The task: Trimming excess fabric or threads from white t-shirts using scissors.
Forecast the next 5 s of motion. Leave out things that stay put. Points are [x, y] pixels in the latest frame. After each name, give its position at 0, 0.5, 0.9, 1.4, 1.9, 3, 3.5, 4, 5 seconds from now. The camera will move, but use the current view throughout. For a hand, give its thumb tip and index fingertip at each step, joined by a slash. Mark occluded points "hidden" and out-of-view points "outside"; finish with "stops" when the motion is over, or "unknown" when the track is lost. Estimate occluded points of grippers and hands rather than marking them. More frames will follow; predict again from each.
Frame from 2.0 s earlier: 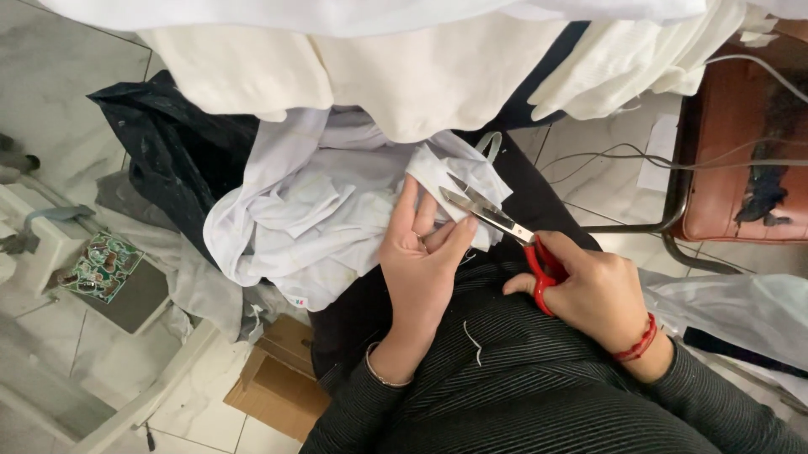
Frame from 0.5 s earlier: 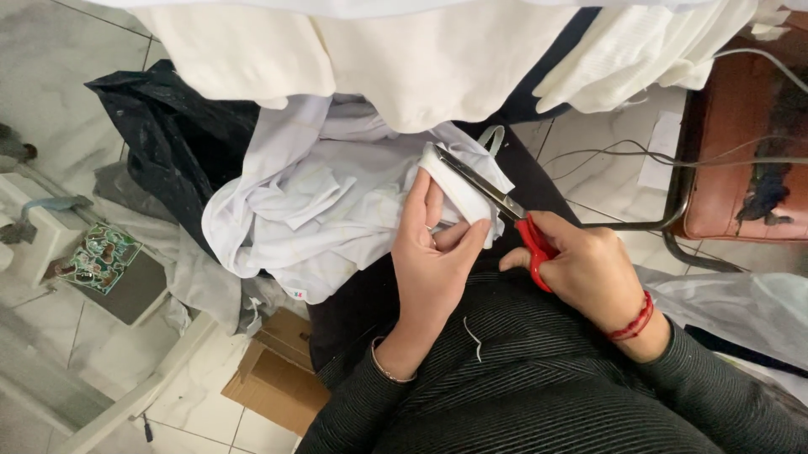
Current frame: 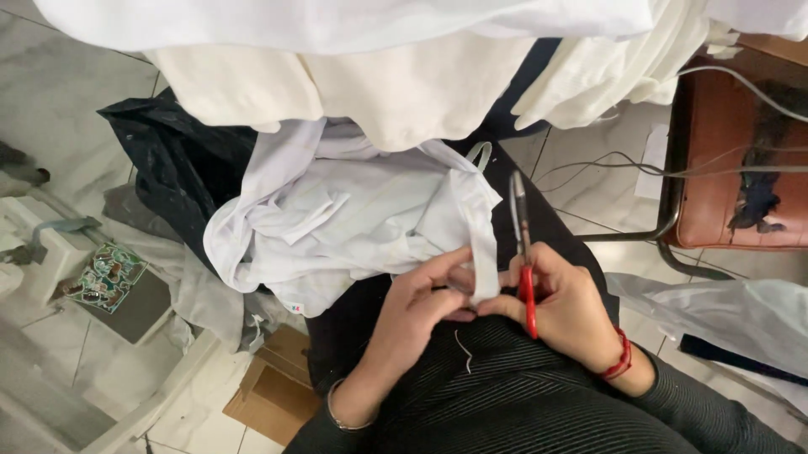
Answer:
red-handled scissors: [524, 259] [461, 331] [578, 228] [496, 231] [530, 238] [531, 248] [529, 246] [534, 245] [514, 231]
white t-shirt: [351, 217] [351, 232] [277, 258] [328, 219] [338, 209] [354, 209] [350, 209] [347, 206] [355, 209]
left hand: [463, 296]/[478, 259] [417, 226]/[451, 215] [47, 397]/[57, 275] [308, 188]/[277, 161] [429, 259]/[419, 228] [482, 235]/[451, 196] [481, 234]/[451, 191] [482, 233]/[448, 187] [470, 220]/[430, 175]
right hand: [483, 310]/[510, 285] [452, 371]/[471, 344] [518, 286]/[538, 275] [490, 274]/[503, 250] [501, 278]/[517, 257] [518, 299]/[548, 252] [518, 298]/[549, 250] [526, 292]/[552, 255] [497, 284]/[530, 238]

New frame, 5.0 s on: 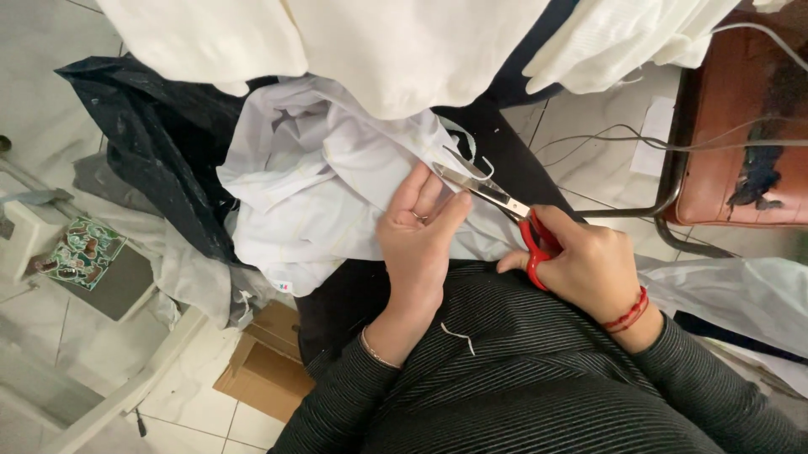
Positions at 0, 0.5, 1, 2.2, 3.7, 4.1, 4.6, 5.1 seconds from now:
white t-shirt: [347, 187] [339, 191] [336, 186] stops
left hand: [472, 198]/[429, 149] [453, 182]/[413, 144] [463, 185]/[420, 142] [438, 178]/[410, 146] [445, 184]/[417, 150] [446, 185]/[411, 145] [451, 188]/[410, 142] [437, 178]/[405, 143]
right hand: [498, 266]/[534, 218] [503, 268]/[537, 219] [489, 254]/[524, 207] [484, 265]/[519, 216] [488, 262]/[516, 214] [487, 271]/[518, 214] [487, 270]/[516, 210] [490, 271]/[523, 217]

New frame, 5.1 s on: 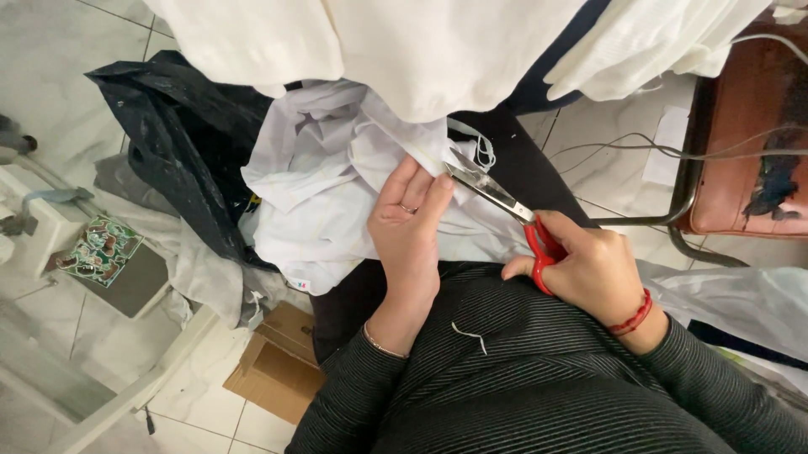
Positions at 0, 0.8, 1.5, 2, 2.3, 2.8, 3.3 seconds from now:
red-handled scissors: [523, 214] [530, 212] [530, 214] [528, 213] [531, 214] [537, 210] [537, 201]
white t-shirt: [348, 189] [352, 188] [367, 201] [373, 199] [367, 203] [373, 198] [380, 198]
left hand: [453, 180]/[421, 145] [469, 182]/[430, 140] [483, 185]/[438, 137] [501, 188]/[451, 134] [495, 187]/[452, 133] [494, 179]/[462, 135] [523, 198]/[469, 128]
right hand: [503, 273]/[536, 220] [508, 266]/[541, 218] [505, 269]/[545, 221] [508, 265]/[539, 221] [511, 270]/[548, 223] [518, 262]/[551, 225] [516, 258]/[554, 210]

